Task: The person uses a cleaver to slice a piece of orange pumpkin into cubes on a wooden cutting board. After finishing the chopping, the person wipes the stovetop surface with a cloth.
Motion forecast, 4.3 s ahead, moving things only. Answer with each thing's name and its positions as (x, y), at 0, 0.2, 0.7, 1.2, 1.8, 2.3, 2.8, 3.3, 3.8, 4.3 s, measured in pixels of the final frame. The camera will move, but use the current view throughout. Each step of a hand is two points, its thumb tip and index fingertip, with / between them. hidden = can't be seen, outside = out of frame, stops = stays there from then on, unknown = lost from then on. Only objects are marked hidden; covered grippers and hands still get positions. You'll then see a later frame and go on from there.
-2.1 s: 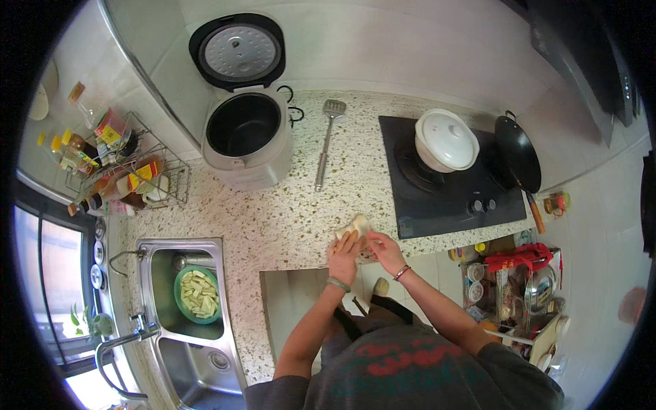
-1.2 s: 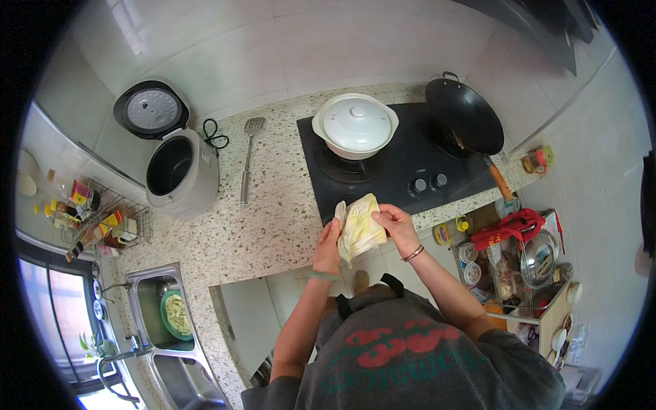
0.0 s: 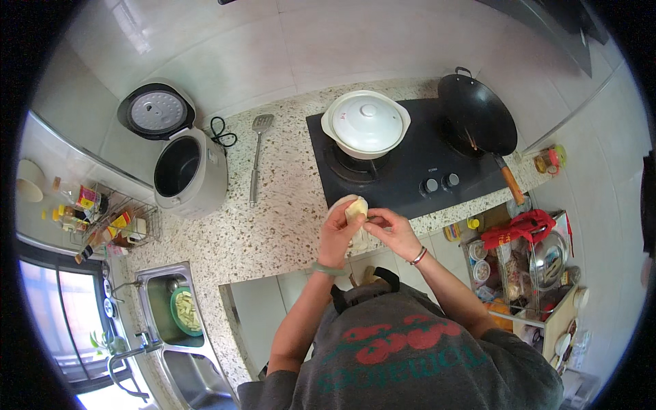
pale yellow cloth: (355, 210) (352, 210) (367, 237) (343, 214) (372, 237) (394, 245) (405, 209) (401, 199) (367, 193) (369, 207)
left hand: (359, 216)/(356, 199) (356, 225)/(353, 202) (322, 218)/(322, 210) (343, 218)/(339, 202) (341, 225)/(331, 207) (388, 232)/(388, 224) (388, 217)/(389, 205) (397, 226)/(398, 203) (369, 223)/(362, 201) (380, 242)/(367, 219)
right hand: (366, 228)/(367, 215) (362, 228)/(362, 218) (385, 200)/(386, 204) (361, 241)/(353, 233) (386, 227)/(380, 231) (405, 218)/(404, 226) (415, 205)/(426, 192) (389, 212)/(399, 201) (353, 213)/(356, 202) (369, 224)/(367, 215)

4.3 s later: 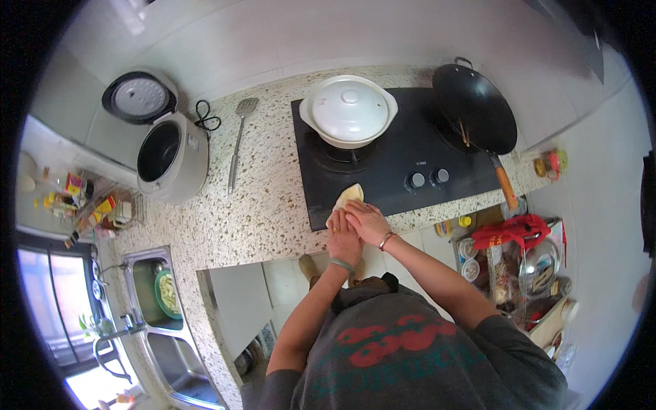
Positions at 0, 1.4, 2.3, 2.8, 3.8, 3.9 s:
pale yellow cloth: (350, 199) (322, 158) (318, 133) (331, 116) (304, 125) (303, 127)
left hand: (360, 235)/(347, 211) (334, 190)/(327, 168) (288, 143)/(305, 135) (316, 142)/(317, 132) (309, 161)/(305, 144) (309, 164)/(304, 146)
right hand: (348, 217)/(347, 207) (304, 176)/(314, 164) (293, 141)/(316, 129) (306, 117)/(329, 110) (290, 145)/(298, 131) (289, 147)/(296, 133)

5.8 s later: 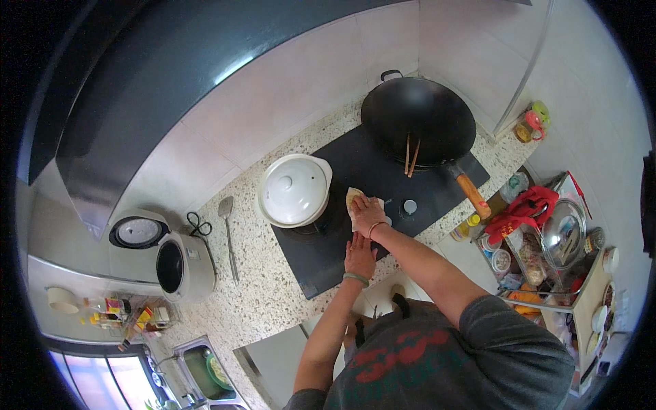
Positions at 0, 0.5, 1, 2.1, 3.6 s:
pale yellow cloth: (357, 201) (353, 180) (337, 167) (382, 181) (366, 248)
left hand: (375, 249)/(366, 231) (376, 233)/(368, 214) unknown
right hand: (358, 216)/(354, 201) (351, 193)/(345, 183) (338, 177)/(329, 171) (392, 190)/(379, 183) (366, 270)/(363, 254)

